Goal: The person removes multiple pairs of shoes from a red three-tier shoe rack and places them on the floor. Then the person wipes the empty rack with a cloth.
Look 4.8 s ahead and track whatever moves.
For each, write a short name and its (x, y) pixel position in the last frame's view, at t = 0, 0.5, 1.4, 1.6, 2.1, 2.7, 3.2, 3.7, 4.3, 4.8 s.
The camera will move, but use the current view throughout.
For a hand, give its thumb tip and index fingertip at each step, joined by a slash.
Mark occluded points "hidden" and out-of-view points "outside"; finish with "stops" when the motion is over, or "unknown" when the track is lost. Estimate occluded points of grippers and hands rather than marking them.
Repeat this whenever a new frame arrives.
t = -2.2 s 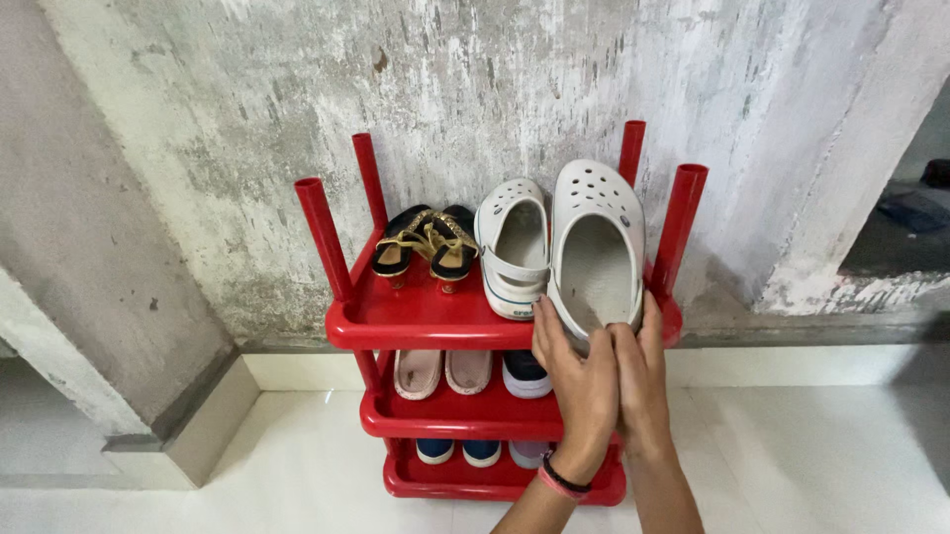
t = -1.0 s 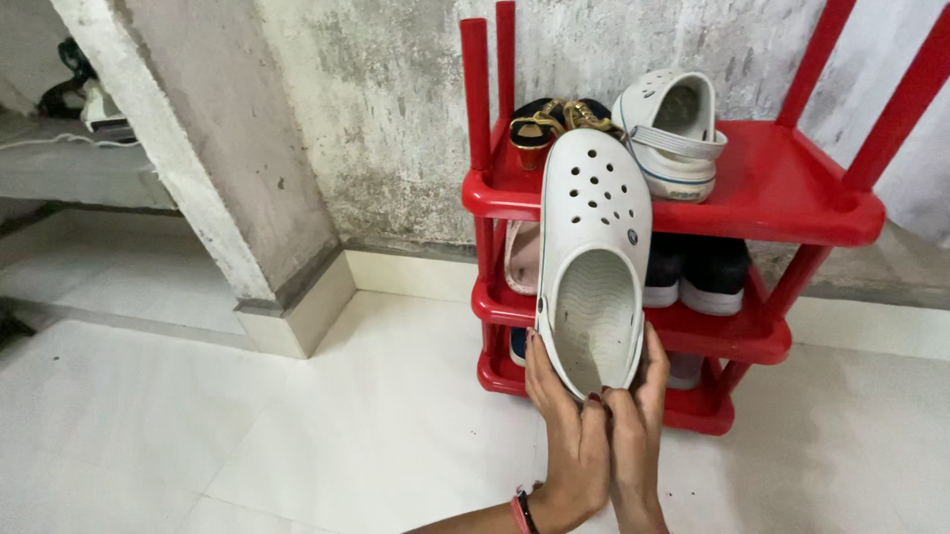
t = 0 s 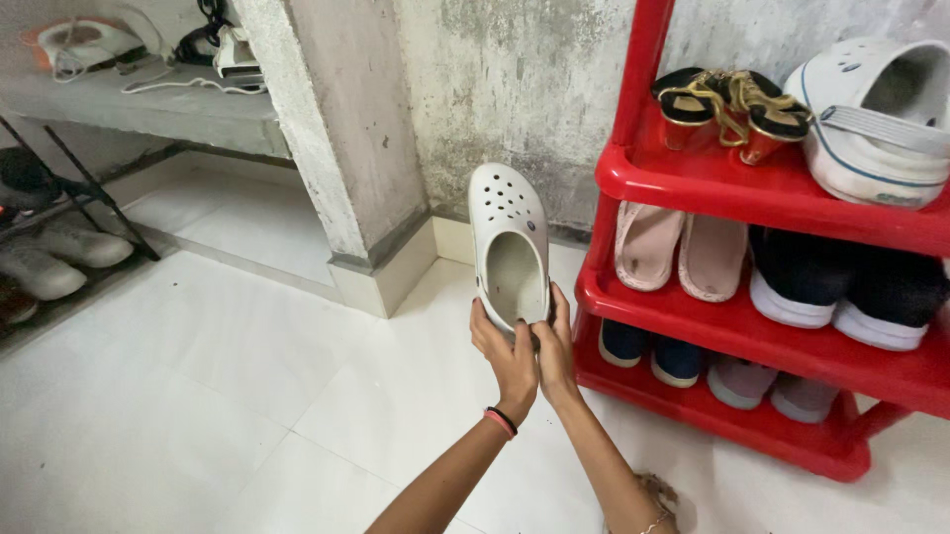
white clog: (509, 246) (513, 286) (534, 313) (532, 313) (535, 330) stops
white clog: (873, 119) (873, 119) (873, 119) (873, 119) (873, 119) (873, 119) (944, 74) (909, 99) (934, 98) outside
left hand: (522, 324)/(478, 300) (511, 332)/(484, 319) (527, 350)/(507, 338) (527, 347)/(504, 344) (528, 337)/(498, 337) (731, 287)/(697, 248) outside/(859, 117) (897, 132)/(835, 137) (925, 144)/(852, 133) (922, 138)/(864, 113)
right hand: (537, 324)/(550, 283) (523, 330)/(534, 308) (539, 349)/(554, 335) (536, 348)/(553, 343) (564, 332)/(570, 321) (791, 283)/(756, 268) outside outside/(943, 149) outside outside

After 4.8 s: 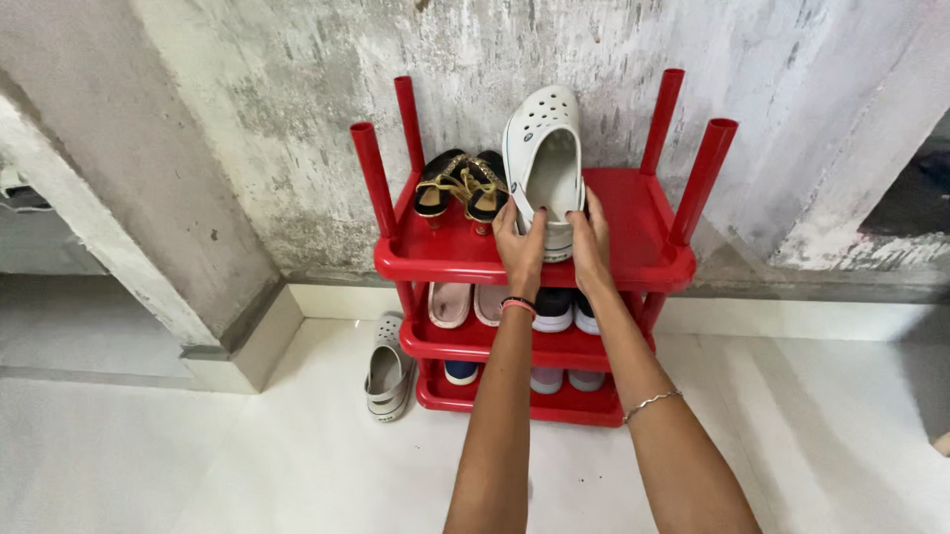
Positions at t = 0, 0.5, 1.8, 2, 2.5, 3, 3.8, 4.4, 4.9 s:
white clog: (545, 166) (484, 136) (278, 155) (252, 192) (284, 319) (318, 371) (342, 394) (341, 382) (341, 382)
left hand: (539, 212)/(515, 195) (476, 201)/(451, 176) (263, 240)/(229, 211) (242, 267)/(209, 245) (273, 362)/(253, 349) (310, 404)/(294, 394) (341, 423)/(320, 413) (332, 421)/(320, 429) (305, 391)/(304, 383)
right hand: (573, 215)/(578, 184) (513, 203)/(522, 163) (306, 232)/(318, 189) (282, 260)/(295, 218) (301, 356)/(310, 326) (334, 394)/(341, 374) (345, 421)/(367, 401) (349, 421)/(358, 398) (342, 403)/(337, 394)

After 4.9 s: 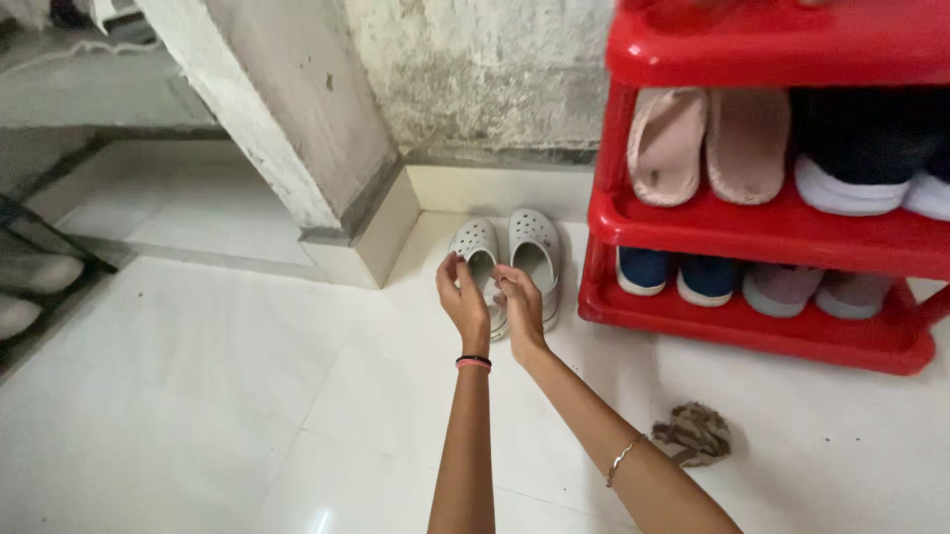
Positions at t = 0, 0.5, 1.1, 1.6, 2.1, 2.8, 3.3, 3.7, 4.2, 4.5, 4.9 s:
black and gold heeled sandal: outside outside outside outside outside outside outside (450, 7) (435, 233) (434, 260) (436, 281)
left hand: (460, 262)/(456, 253) outside outside outside outside outside outside (460, 108)/(452, 89) (435, 282)/(430, 271) (435, 307)/(432, 298) (436, 325)/(436, 318)
right hand: (506, 283)/(498, 271) outside outside outside outside outside outside (489, 104)/(503, 49) (456, 281)/(458, 252) (452, 308)/(453, 278) (453, 326)/(454, 299)

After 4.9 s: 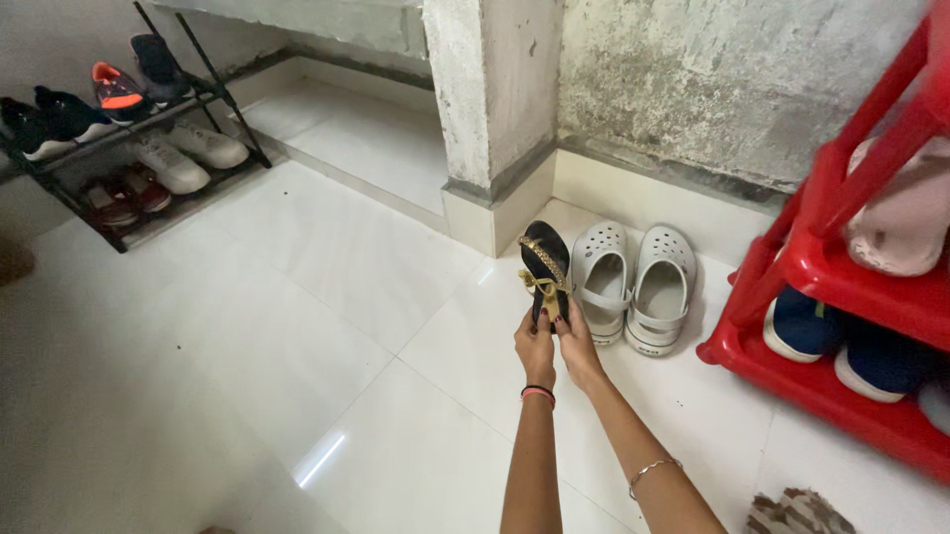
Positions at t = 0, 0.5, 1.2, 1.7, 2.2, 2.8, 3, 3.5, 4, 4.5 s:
black and gold heeled sandal: (546, 271) (542, 292) (552, 296) (555, 303) stops
left hand: (545, 312)/(543, 305) (545, 327)/(545, 312) (558, 332)/(552, 321) (603, 273)/(589, 260) outside outside outside outside outside outside
right hand: (558, 319)/(565, 294) (562, 329)/(563, 304) (566, 340)/(562, 319) (640, 284)/(634, 271) outside outside outside outside outside outside

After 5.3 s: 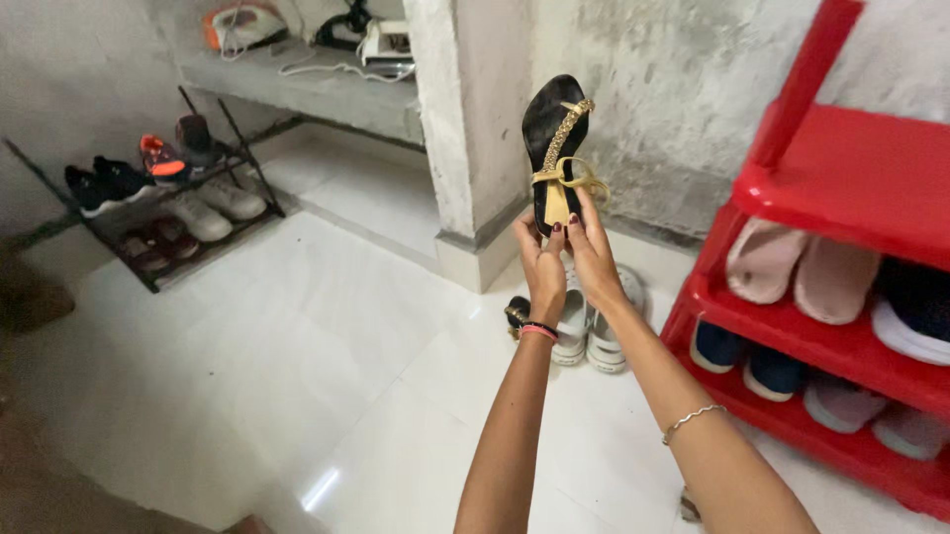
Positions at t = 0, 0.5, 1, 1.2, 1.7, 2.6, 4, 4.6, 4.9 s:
black and gold heeled sandal: (557, 156) (488, 298) (491, 330) (492, 337) (494, 347) stops
left hand: (557, 226)/(544, 214) (494, 337)/(485, 332) (491, 363)/(483, 359) (494, 368)/(485, 362) (500, 380)/(481, 366) (564, 358)/(561, 346) outside outside outside
right hand: (573, 219)/(579, 188) (505, 333)/(503, 311) (501, 362)/(501, 342) (501, 366)/(501, 346) (508, 379)/(506, 358) (613, 378)/(615, 358) outside outside outside

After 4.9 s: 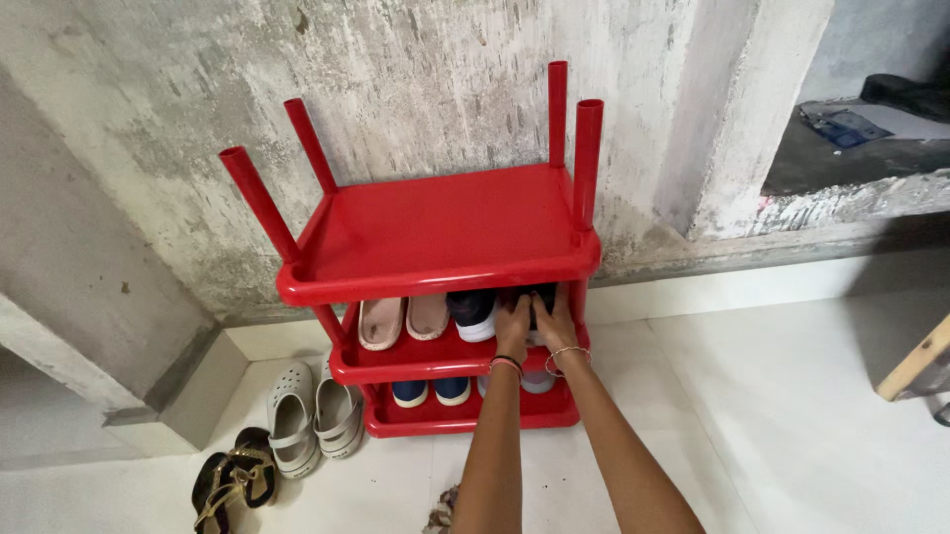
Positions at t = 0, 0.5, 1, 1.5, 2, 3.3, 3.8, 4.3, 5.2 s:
navy sneaker with white sole: (530, 307) (534, 312) (464, 363) (305, 442) (186, 463) (232, 464) stops
left hand: (525, 296)/(521, 294) (523, 317)/(521, 322) (431, 425)/(432, 397) (293, 531)/(283, 506) (186, 501)/(195, 501) (349, 432)/(327, 414) (462, 314)/(443, 302) (469, 294)/(447, 304) (465, 307)/(454, 299)
right hand: (535, 296)/(562, 277) (535, 320)/(564, 302) (452, 430)/(490, 400) (314, 533)/(339, 484) (211, 492)/(232, 460) (413, 398)/(420, 377) (493, 316)/(498, 311) (493, 298)/(504, 302) (482, 303)/(494, 300)

